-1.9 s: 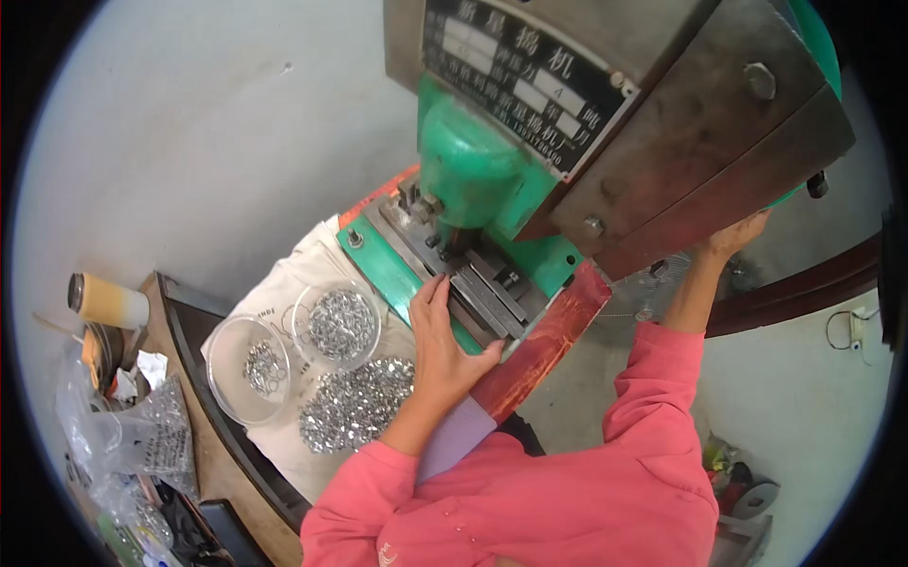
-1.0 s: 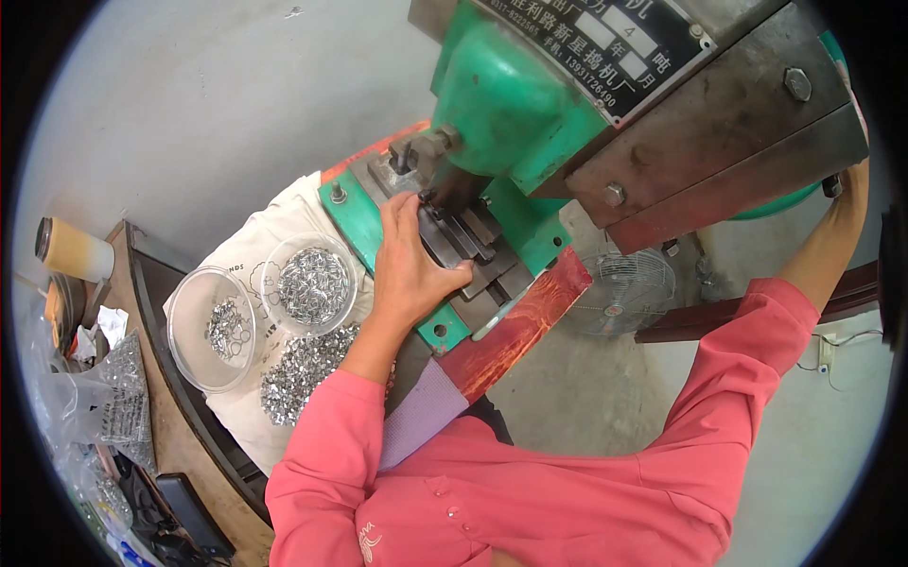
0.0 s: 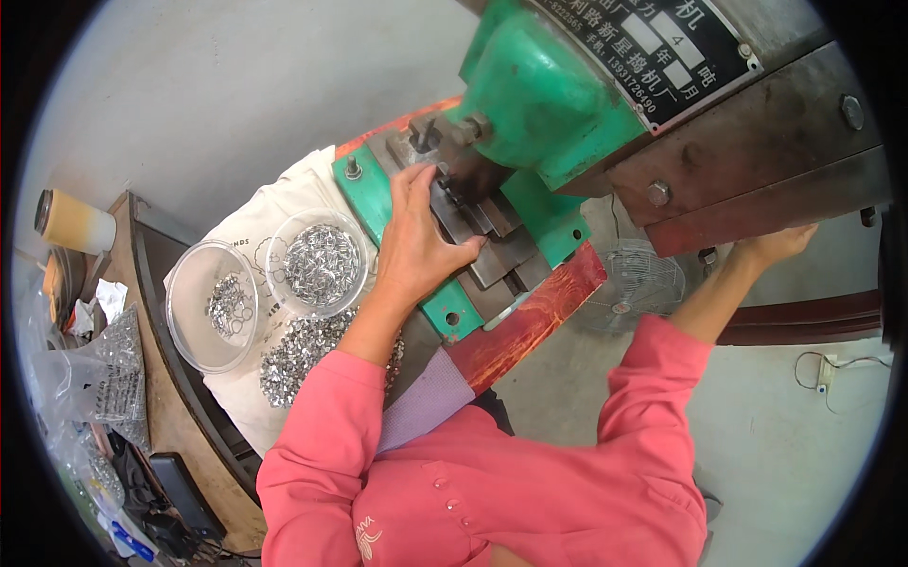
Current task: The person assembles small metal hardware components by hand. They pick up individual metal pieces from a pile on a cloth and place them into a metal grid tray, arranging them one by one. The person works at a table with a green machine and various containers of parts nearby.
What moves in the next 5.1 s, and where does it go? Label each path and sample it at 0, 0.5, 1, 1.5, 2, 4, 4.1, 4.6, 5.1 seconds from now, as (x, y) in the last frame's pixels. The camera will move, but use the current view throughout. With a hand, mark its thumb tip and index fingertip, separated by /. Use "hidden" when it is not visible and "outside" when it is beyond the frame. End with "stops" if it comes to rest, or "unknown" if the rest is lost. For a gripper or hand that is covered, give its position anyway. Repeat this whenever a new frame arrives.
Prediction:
green press handwheel: (815, 213) (821, 213) (829, 213) (827, 158) (818, 173) (742, 85) stops
narrow metal grid tray: (451, 213) (447, 214) (455, 213) (468, 261) (474, 273) (526, 265) (546, 299) (403, 360) (216, 301)
flat dark metal cover strip: (454, 210) (449, 211) (457, 210) (473, 259) (482, 272) (529, 265) (549, 300) (395, 360) (223, 305)
left hand: (474, 243)/(431, 170) (471, 241)/(426, 166) (475, 239)/(430, 165) (486, 294)/(445, 216) (488, 306)/(456, 228) (501, 316)/(484, 271) (516, 335)/(501, 297) (384, 364)/(374, 349) (223, 320)/(209, 291)

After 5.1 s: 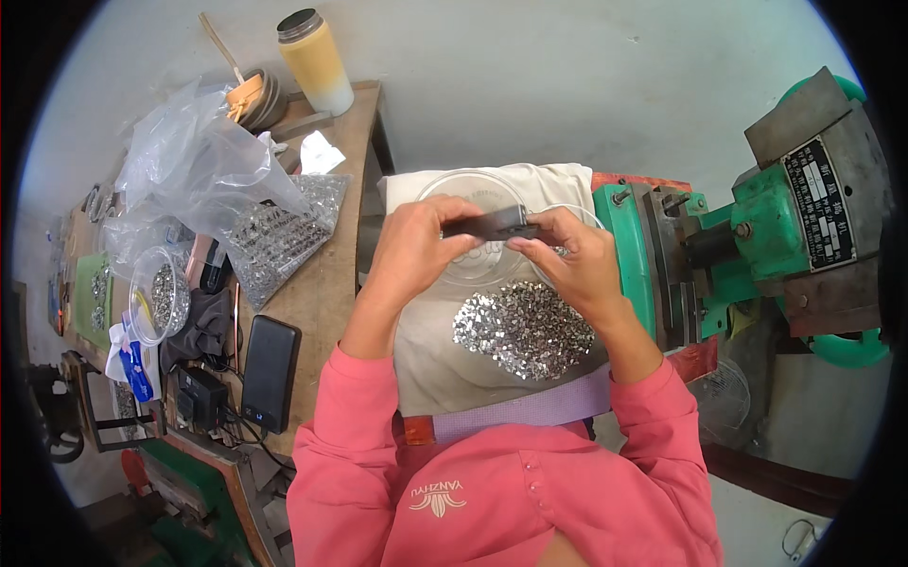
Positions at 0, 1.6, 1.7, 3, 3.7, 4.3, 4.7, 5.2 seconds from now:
narrow metal grid tray: (485, 224) (490, 428) (489, 428) (488, 423) (509, 408) stops
flat dark metal cover strip: (511, 231) (600, 383) stops
left hand: (476, 242)/(474, 212) (480, 445)/(463, 425) (479, 445)/(463, 426) (474, 439)/(466, 423) (488, 412)/(485, 397) (489, 379)/(491, 372) (474, 385)/(474, 378) (469, 389)/(467, 382)
right hand: (509, 245)/(529, 221) (516, 403)/(524, 398) (516, 403)/(524, 398) (553, 333)/(559, 325) (527, 384)/(522, 374) (528, 385)/(525, 376) (533, 384)/(532, 376) (507, 381)/(509, 373)

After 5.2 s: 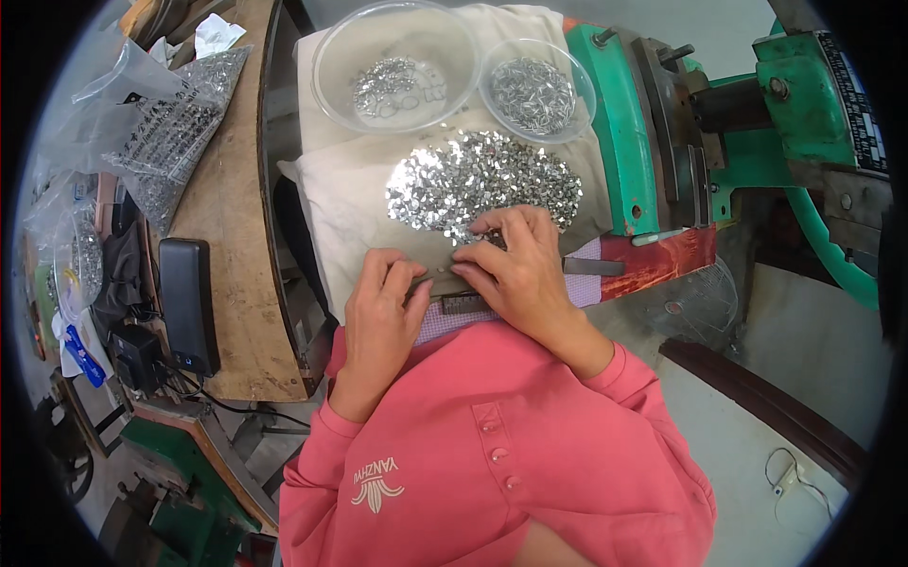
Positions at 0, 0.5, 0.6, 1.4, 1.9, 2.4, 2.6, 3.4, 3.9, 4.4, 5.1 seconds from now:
left hand: (420, 281)/(416, 273) (431, 276)/(425, 268) (434, 276)/(428, 267) (441, 277)/(437, 267) (441, 283)/(440, 273) (442, 315)/(441, 304) (450, 319)/(445, 306) (457, 321)/(447, 297) (458, 314)/(453, 303) (454, 319)/(447, 303) (456, 319)/(456, 292)
right hand: (468, 267)/(469, 257) (472, 309)/(474, 301) (474, 313)/(475, 305) (459, 250)/(463, 240) (488, 305)/(490, 296) (484, 273)/(484, 265) (484, 277)/(484, 270) (501, 293)/(500, 285) (487, 268)/(487, 264) (504, 295)/(510, 289) (482, 312)/(486, 304)

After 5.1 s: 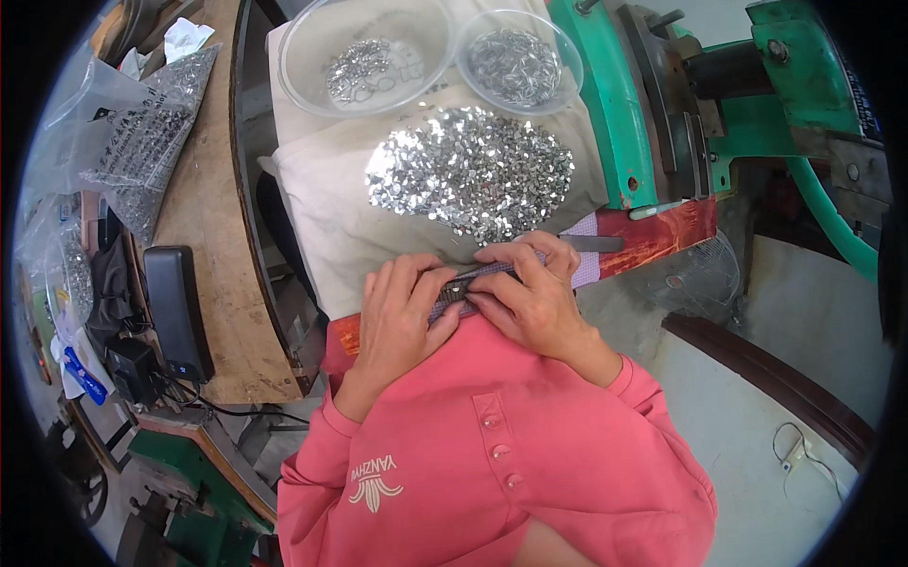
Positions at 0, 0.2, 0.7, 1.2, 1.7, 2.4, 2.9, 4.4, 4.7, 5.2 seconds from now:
left hand: (449, 306)/(447, 277) (448, 308)/(445, 282) (443, 312)/(435, 293) (446, 307)/(442, 296) (428, 289)/(419, 274) (447, 251)/(447, 236) (450, 237)/(442, 227) (394, 279)/(386, 275) (391, 297)/(386, 294) (452, 300)/(450, 292)
right hand: (476, 297)/(480, 288) (474, 292)/(480, 282) (471, 248)/(468, 241) (478, 250)/(474, 240) (477, 251)/(472, 242) (481, 247)/(479, 238) (497, 220)/(497, 211) (501, 234)/(501, 226) (479, 251)/(485, 242) (485, 270)/(491, 265)

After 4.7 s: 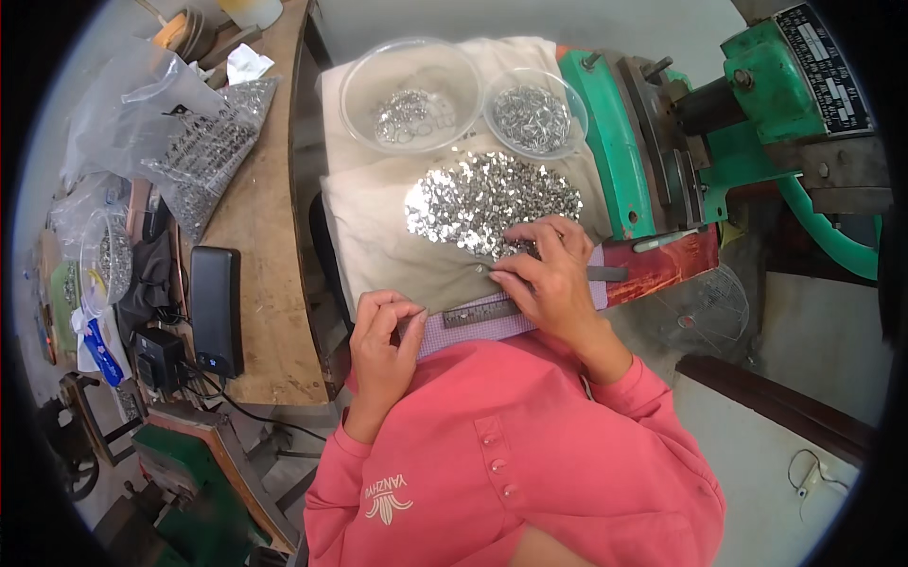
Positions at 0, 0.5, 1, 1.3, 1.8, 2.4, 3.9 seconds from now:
left hand: (419, 315)/(415, 311) (474, 321)/(473, 312) (472, 334)/(459, 314) (474, 332)/(470, 315) (473, 328)/(473, 316) (470, 335)/(463, 316) (482, 329)/(479, 310)
right hand: (499, 276)/(504, 268) (504, 293)/(510, 288) (485, 282)/(486, 269) (485, 268)/(488, 261) (547, 151)/(552, 145) (502, 322)/(501, 313) (517, 319)/(515, 311)

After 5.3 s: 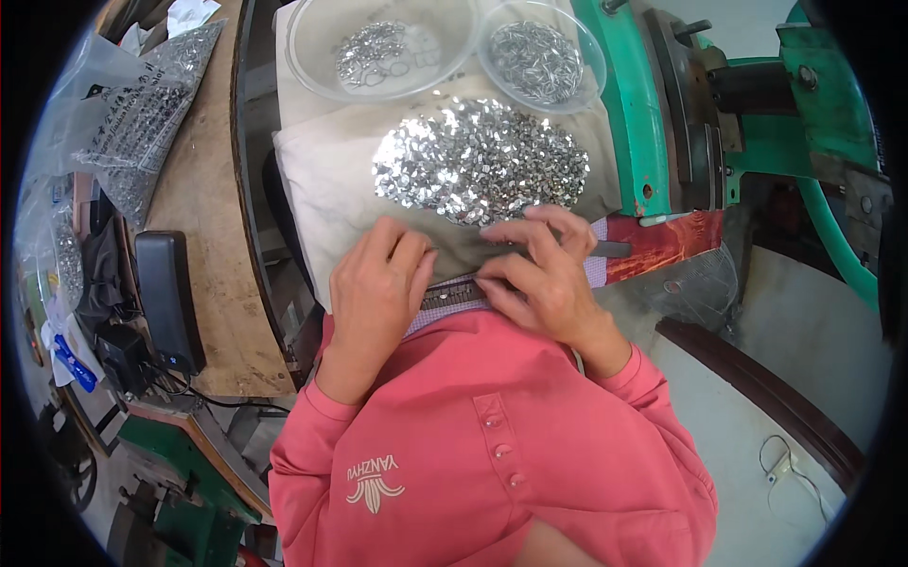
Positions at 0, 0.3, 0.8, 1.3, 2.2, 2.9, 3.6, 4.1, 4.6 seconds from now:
narrow metal grid tray: (457, 293) (457, 293) (457, 293) (457, 293) (469, 291) (475, 291) (481, 290) (487, 290) (494, 287)
left hand: (424, 254)/(419, 249) (428, 251)/(426, 243) (428, 251)/(423, 245) (422, 275)/(418, 267) (445, 307)/(437, 294) (453, 309)/(445, 285) (478, 304)/(472, 288) stops
right hand: (486, 284)/(492, 276) (493, 285)/(493, 274) (505, 253)/(493, 244) (479, 236)/(476, 230) (508, 283)/(515, 276) (500, 252)/(498, 245) (502, 292)/(503, 285) (506, 253)/(502, 250) (494, 258)/(496, 254)

